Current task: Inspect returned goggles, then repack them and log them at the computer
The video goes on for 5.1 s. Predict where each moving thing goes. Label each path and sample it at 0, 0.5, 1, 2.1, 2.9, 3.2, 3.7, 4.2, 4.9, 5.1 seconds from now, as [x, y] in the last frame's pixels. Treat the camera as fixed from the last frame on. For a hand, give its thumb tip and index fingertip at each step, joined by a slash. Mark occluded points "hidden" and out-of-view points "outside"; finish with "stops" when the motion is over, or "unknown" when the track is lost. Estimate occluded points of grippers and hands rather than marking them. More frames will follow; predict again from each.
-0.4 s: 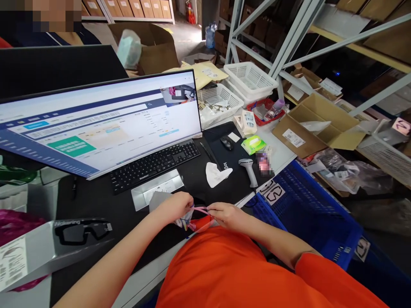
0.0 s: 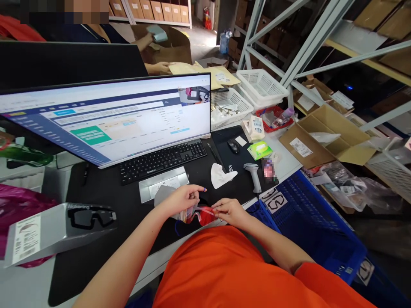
pink goggles with mirrored lens: [204, 215] [198, 210] [192, 216] [162, 225] [156, 236] [153, 241] hidden hidden hidden hidden
grey drawstring pouch: [167, 197] [165, 204] [155, 212] [144, 223] [124, 238] [144, 244] [167, 249] [190, 226] [190, 236] [188, 213]
left hand: [200, 199]/[206, 195] [183, 221]/[178, 230] [179, 223]/[176, 237] [146, 238]/[144, 252] [150, 243]/[149, 260] [131, 252]/[136, 261] [146, 257]/[139, 275] [159, 250]/[153, 259] [185, 235]/[187, 226] [180, 224]/[174, 207]
right hand: [214, 215]/[211, 217] [208, 223]/[211, 224] [202, 228]/[202, 230] [179, 222]/[177, 225] [153, 234]/[156, 232] [154, 254]/[152, 238] [186, 240]/[180, 231] [216, 194]/[219, 196] [189, 251]/[170, 225] [199, 212]/[187, 195]

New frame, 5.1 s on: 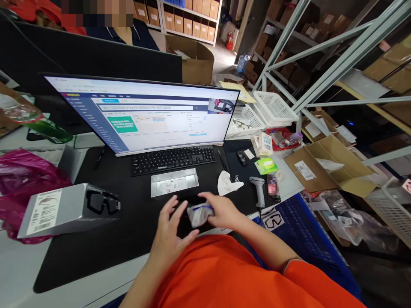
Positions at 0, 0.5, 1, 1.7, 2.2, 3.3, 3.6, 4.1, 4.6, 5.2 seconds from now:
grey drawstring pouch: [200, 214] [182, 218] [194, 222] [201, 218] hidden hidden hidden hidden hidden hidden
black zippered goggle case: [188, 215] [192, 228] [194, 219] [202, 220] [204, 217] [196, 237] [197, 223] [201, 180] [178, 180] [172, 183]
left hand: [191, 224]/[189, 205] [181, 231]/[188, 229] [188, 232]/[188, 224] [192, 230]/[201, 211] [198, 226]/[203, 204] [174, 268]/[182, 220] [172, 251]/[192, 212] [165, 201]/[143, 181] [166, 203]/[146, 186] [176, 203]/[154, 186]
right hand: [210, 215]/[200, 196] [192, 219]/[186, 211] [200, 227]/[188, 214] [217, 221]/[214, 219] [211, 216]/[216, 221] [198, 189]/[205, 200] [202, 212]/[196, 192] [212, 175]/[213, 164] [180, 166]/[186, 152] [186, 177]/[184, 164]

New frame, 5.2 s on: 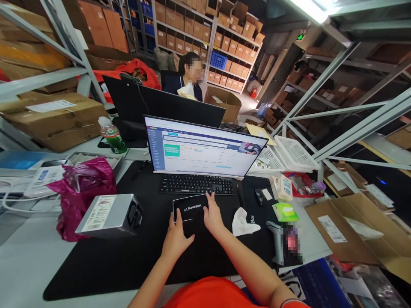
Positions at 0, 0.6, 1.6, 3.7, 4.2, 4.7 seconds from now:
black zippered goggle case: [193, 209] [195, 207] [208, 224] hidden hidden hidden
silver inner box tray: [191, 210] [194, 207] [200, 225] hidden hidden hidden
silver box with goggles picture: [110, 215] [110, 215] [120, 241] [191, 246] [193, 249] [193, 249]
left hand: [192, 231]/[178, 208] [186, 234]/[179, 209] [89, 262]/[90, 253] [170, 248]/[172, 241] [144, 254]/[148, 250] [145, 252]/[144, 249]
right hand: [207, 206]/[208, 192] [206, 207]/[209, 204] [216, 243]/[223, 237] unknown

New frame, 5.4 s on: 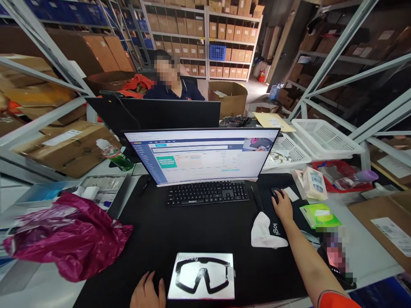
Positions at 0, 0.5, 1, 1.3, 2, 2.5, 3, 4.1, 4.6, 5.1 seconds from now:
right hand: [273, 197]/[275, 191] [272, 195]/[276, 190] [232, 206]/[230, 198] [203, 208]/[205, 197] [191, 199]/[194, 191] [192, 203]/[195, 196] [196, 199]/[197, 192] [273, 197]/[275, 190] stops

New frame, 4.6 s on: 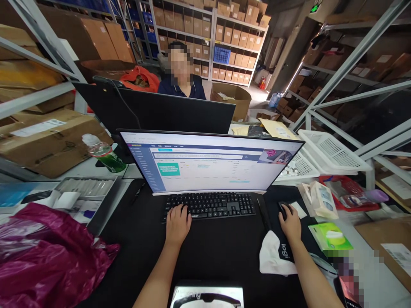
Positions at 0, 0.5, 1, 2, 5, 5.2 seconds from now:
silver box with goggles picture: [207, 298] [207, 298] [207, 298] outside outside outside
magenta plastic bag: [48, 255] [48, 255] [48, 255] [48, 255] [51, 295] [42, 289]
grey barcode scanner: [326, 268] [326, 268] [326, 268] hidden [319, 276] [322, 274]
black computer mouse: [284, 210] [285, 211] [285, 210] [292, 217] stops
left hand: [188, 213]/[187, 207] [188, 213]/[188, 207] [189, 214]/[188, 206] outside/[241, 286] outside [108, 283]/[64, 290]

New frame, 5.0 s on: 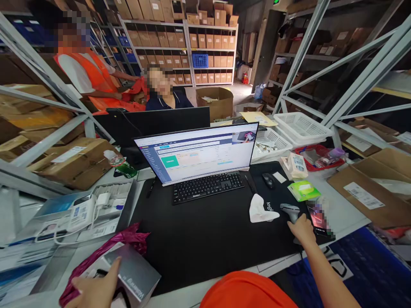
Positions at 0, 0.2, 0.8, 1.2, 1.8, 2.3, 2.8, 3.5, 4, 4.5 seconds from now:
silver box with goggles picture: [122, 277] [125, 268] [129, 254] stops
grey barcode scanner: [292, 216] [290, 211] [292, 207] stops
left hand: [128, 252]/[83, 269] [144, 236]/[118, 243] [198, 237]/[187, 228] [190, 243]/[185, 236] stops
right hand: [289, 220]/[303, 215] [287, 213]/[300, 202] [263, 182]/[267, 175] stops

